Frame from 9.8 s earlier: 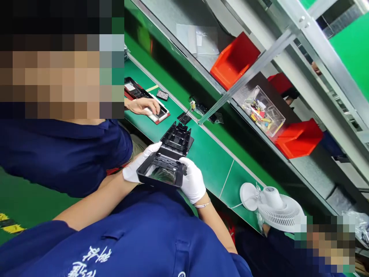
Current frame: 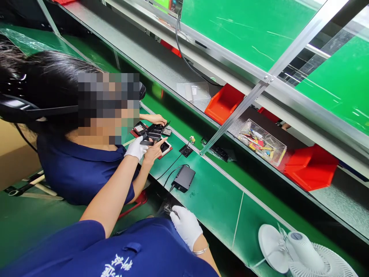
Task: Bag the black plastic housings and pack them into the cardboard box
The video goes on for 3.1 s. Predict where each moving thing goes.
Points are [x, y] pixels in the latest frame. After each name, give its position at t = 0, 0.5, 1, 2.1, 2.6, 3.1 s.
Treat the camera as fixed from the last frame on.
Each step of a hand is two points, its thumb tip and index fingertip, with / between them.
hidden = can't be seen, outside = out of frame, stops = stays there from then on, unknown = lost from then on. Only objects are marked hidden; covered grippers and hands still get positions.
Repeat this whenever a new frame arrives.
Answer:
right hand: [172, 213]/[169, 212] [172, 214]/[170, 212] [182, 202]/[180, 197] [216, 225]/[215, 217] [219, 225]/[214, 224] [218, 221]/[215, 224]

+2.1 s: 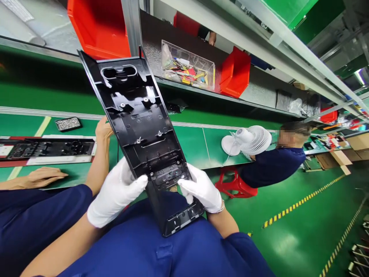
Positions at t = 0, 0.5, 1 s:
left hand: [152, 171]/[151, 154] [153, 174]/[151, 154] [156, 168]/[155, 144]

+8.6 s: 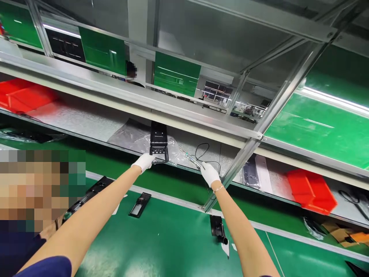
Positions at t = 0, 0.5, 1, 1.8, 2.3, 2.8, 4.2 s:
black plastic housing: [159, 142] [154, 137] [150, 134] [145, 135] [141, 135] hidden [139, 143]
right hand: [202, 169]/[201, 165] [199, 164]/[200, 164] [200, 163]/[202, 163] [200, 165]/[204, 164] [202, 165]/[207, 162] [203, 171]/[205, 166] [205, 174]/[208, 170]

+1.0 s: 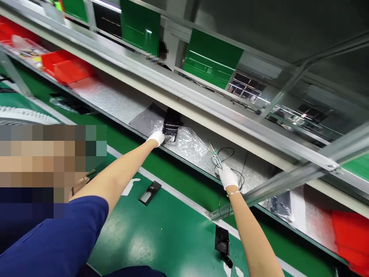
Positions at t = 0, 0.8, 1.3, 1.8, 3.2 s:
black plastic housing: [171, 125] [167, 127] [162, 126] hidden [159, 134]
right hand: [219, 168]/[221, 169] [219, 171]/[222, 170] [221, 173]/[227, 169] [220, 179]/[224, 173] [223, 183]/[226, 178]

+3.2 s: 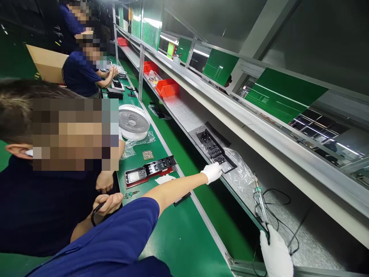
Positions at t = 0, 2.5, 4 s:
black plastic housing: [214, 150] [236, 180] [236, 180]
green-handled soldering iron: [261, 202] [247, 184] [253, 193]
left hand: [223, 174]/[221, 171] outside [270, 227]/[268, 224]
right hand: [263, 231]/[267, 226] outside outside

